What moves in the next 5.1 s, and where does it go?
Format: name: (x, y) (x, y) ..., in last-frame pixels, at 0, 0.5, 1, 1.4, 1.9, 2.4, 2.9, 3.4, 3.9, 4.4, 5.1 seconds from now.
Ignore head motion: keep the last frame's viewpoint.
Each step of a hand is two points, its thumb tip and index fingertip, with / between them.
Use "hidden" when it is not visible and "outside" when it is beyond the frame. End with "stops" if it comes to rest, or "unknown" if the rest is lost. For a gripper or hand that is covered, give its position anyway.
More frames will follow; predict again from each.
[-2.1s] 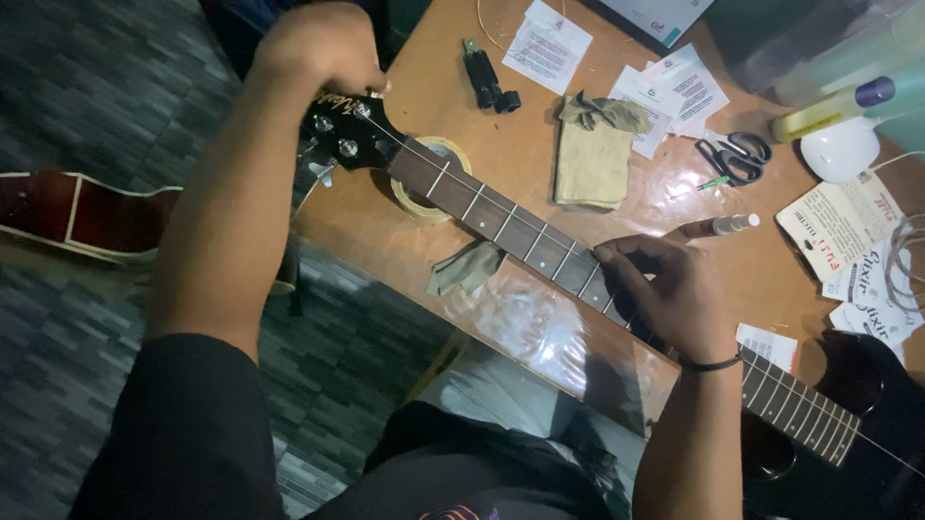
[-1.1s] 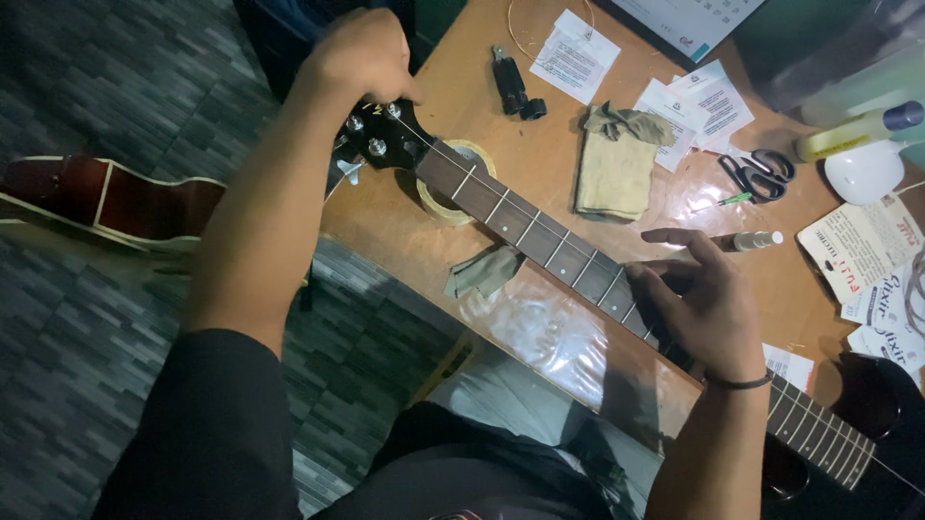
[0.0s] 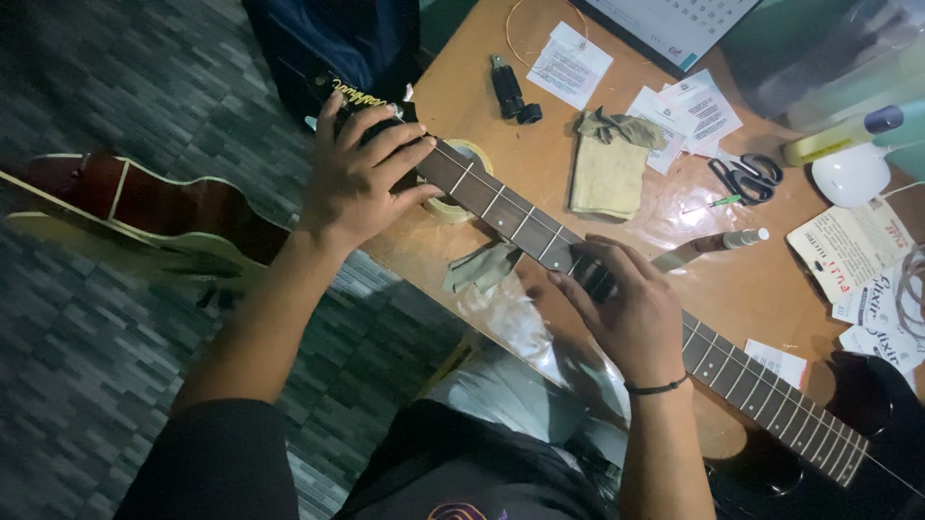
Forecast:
left hand: (436, 189)/(428, 143) (493, 245)/(493, 195) (663, 374)/(674, 327) (709, 384)/(729, 346) (715, 386)/(734, 352) (603, 289)/(606, 312) (544, 268)/(610, 283) (554, 268)/(619, 273) (521, 249)/(581, 272) (505, 239)/(561, 260) (495, 217)/(547, 240)
right hand: (552, 282)/(577, 250) (647, 327)/(665, 313) (764, 404)/(788, 398) (832, 449)/(866, 450) (886, 485)/(908, 499) (896, 493)/outside (893, 494)/(913, 492) (894, 495)/(921, 493) (887, 488)/(920, 504) (878, 493)/(891, 478) (674, 362)/(689, 341)

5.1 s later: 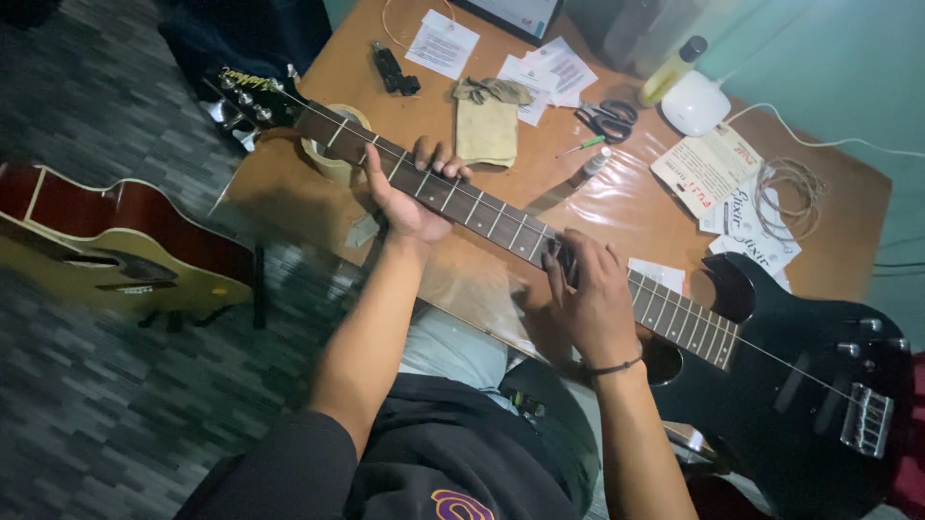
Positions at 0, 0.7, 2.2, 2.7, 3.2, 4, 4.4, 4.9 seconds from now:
left hand: (362, 146)/(418, 167) (359, 148)/(415, 171) (436, 166)/(473, 179) (257, 74)/(247, 83) (306, 70)/(272, 65) (315, 75)/(293, 48) (307, 68)/(294, 72) (310, 77)/(305, 78)
right hand: (549, 264)/(558, 242) (591, 282)/(610, 275) (739, 344)/(749, 362) (638, 294)/(662, 283) (379, 184)/(380, 145) (382, 176)/(394, 150) (386, 181)/(394, 151) (390, 177)/(398, 165)

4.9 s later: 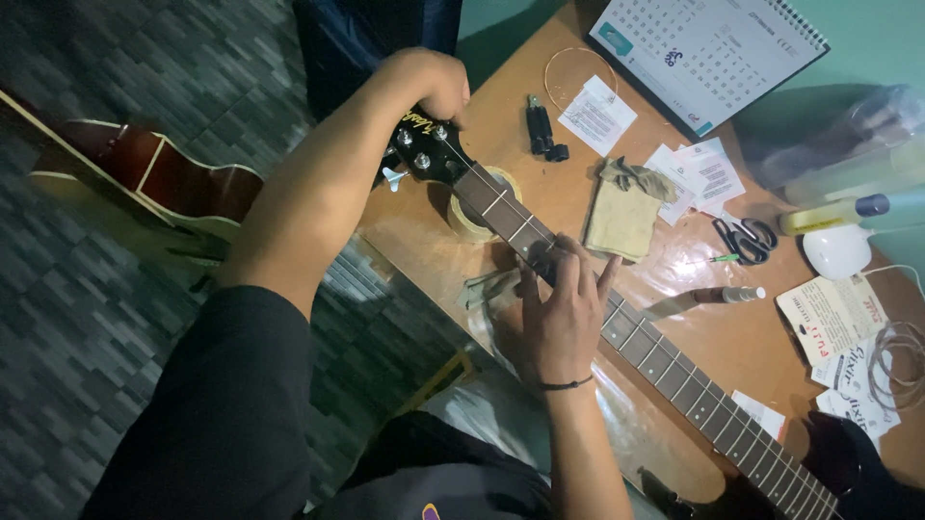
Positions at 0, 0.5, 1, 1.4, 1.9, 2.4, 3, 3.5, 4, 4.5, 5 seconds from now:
left hand: (463, 128)/(453, 123) (533, 286)/(548, 307) (559, 271)/(602, 295) (560, 280)/(604, 296) (572, 264)/(592, 291) (563, 262)/(590, 296) (572, 262)/(585, 288) (577, 270)/(612, 279) (477, 107)/(429, 103) (451, 120)/(435, 99) (465, 120)/(424, 109)
right hand: (533, 268)/(549, 262) (732, 443)/(760, 426) (825, 507)/(832, 508) (817, 508)/outside (816, 506)/outside (821, 507)/(838, 519) (821, 507)/(839, 518) (822, 509)/(829, 510) (631, 352)/(640, 360) (564, 311)/(595, 290) (567, 311)/(597, 292)

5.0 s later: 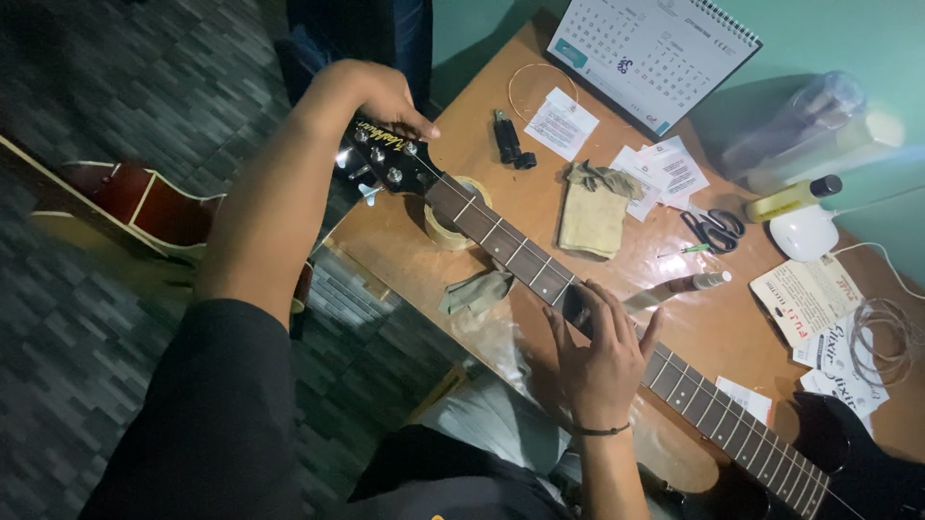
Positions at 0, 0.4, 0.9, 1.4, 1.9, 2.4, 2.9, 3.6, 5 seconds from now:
coiled guitar string: hidden hidden hidden hidden (907, 343) outside outside (903, 344) (842, 336)
coiled guitar string: hidden hidden hidden hidden hidden hidden outside outside (902, 370)
chrome guitar tuning peg: (425, 133) (428, 135) (441, 144) hidden hidden hidden hidden hidden hidden
left hand: (441, 138)/(403, 132) (443, 148)/(416, 127) (442, 139)/(428, 108) (612, 340)/(616, 289) outside/(796, 452) (792, 511)/(813, 457) (811, 512)/(820, 458) (911, 330)/(904, 331) (883, 310)/(869, 311)
right hand: (550, 311)/(577, 291) (552, 315)/(583, 296) (554, 310)/(581, 312) (708, 367)/(731, 357) (866, 374)/(870, 365) (899, 370)/(894, 366) outside outside outside

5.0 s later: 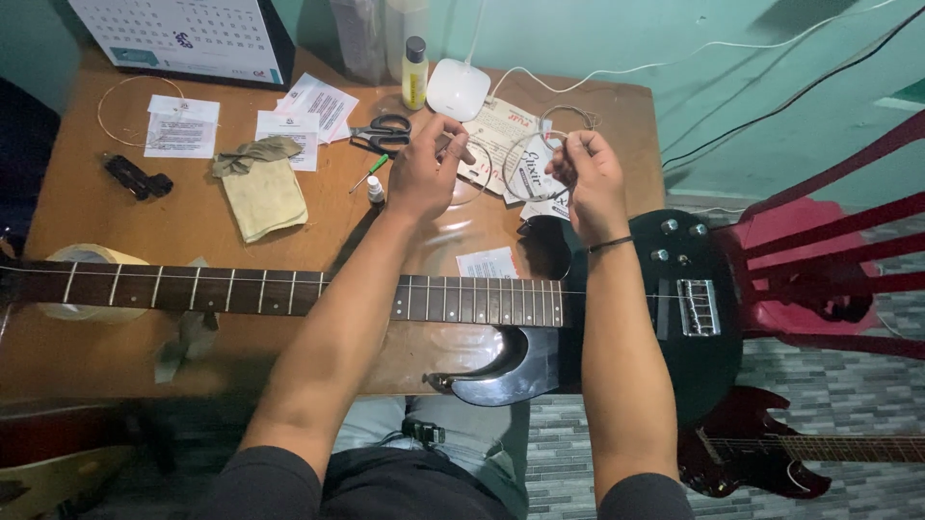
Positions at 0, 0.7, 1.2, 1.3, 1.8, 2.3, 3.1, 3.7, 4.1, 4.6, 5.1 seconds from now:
coiled guitar string: (460, 173) (471, 161) (484, 201) (483, 200) (487, 189) (490, 185) (472, 181) (482, 166) (471, 182) (469, 185) (458, 196)
coiled guitar string: (538, 166) (528, 164) (514, 179) (516, 180) (519, 163) (518, 162) (488, 167) stops
coiled guitar string: (568, 130) (568, 130) (568, 130) (568, 130) (568, 130) (568, 130) (568, 130) (568, 130) (560, 136) (563, 158) (547, 169)
left hand: (464, 135)/(466, 140) (459, 131)/(461, 148) (493, 154)/(489, 171) (493, 153)/(492, 169) (477, 143)/(482, 148) (477, 150)/(483, 143) (461, 138)/(457, 143) (467, 143)/(465, 145) (471, 143)/(471, 145) (470, 143)/(469, 146) (471, 132)/(480, 127)
right hand: (569, 135)/(559, 142) (566, 138)/(544, 140) (551, 144)/(541, 144) (556, 144)/(545, 144) (560, 145)/(558, 135) (562, 139)/(556, 125) (499, 138)/(500, 143) (601, 123)/(606, 123) (596, 124)/(596, 120) (596, 144)/(598, 145) (605, 123)/(608, 128)

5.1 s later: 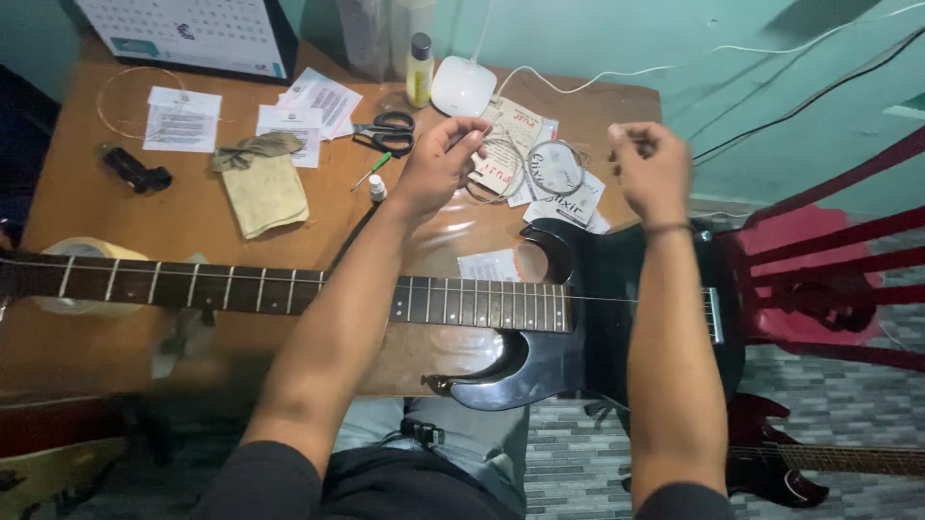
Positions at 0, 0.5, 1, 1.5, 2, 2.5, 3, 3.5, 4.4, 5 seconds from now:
coiled guitar string: (462, 199) (507, 244) (422, 483) outside outside (460, 497) (474, 513) (456, 513) (423, 471) (402, 500)
left hand: (478, 135)/(487, 129) (471, 209)/(477, 152) (423, 462)/(421, 429) outside (411, 516)/(445, 468) (378, 492)/(442, 503) (425, 511)/(451, 501) outside (328, 495)/(373, 469) (327, 492)/(361, 475)
right hand: (615, 128)/(617, 132) outside outside/(521, 467) outside (501, 481)/(491, 455) (539, 455)/(517, 449) (539, 473)/(523, 471) (503, 489)/(489, 485) (485, 430)/(477, 399) (470, 469)/(454, 471)

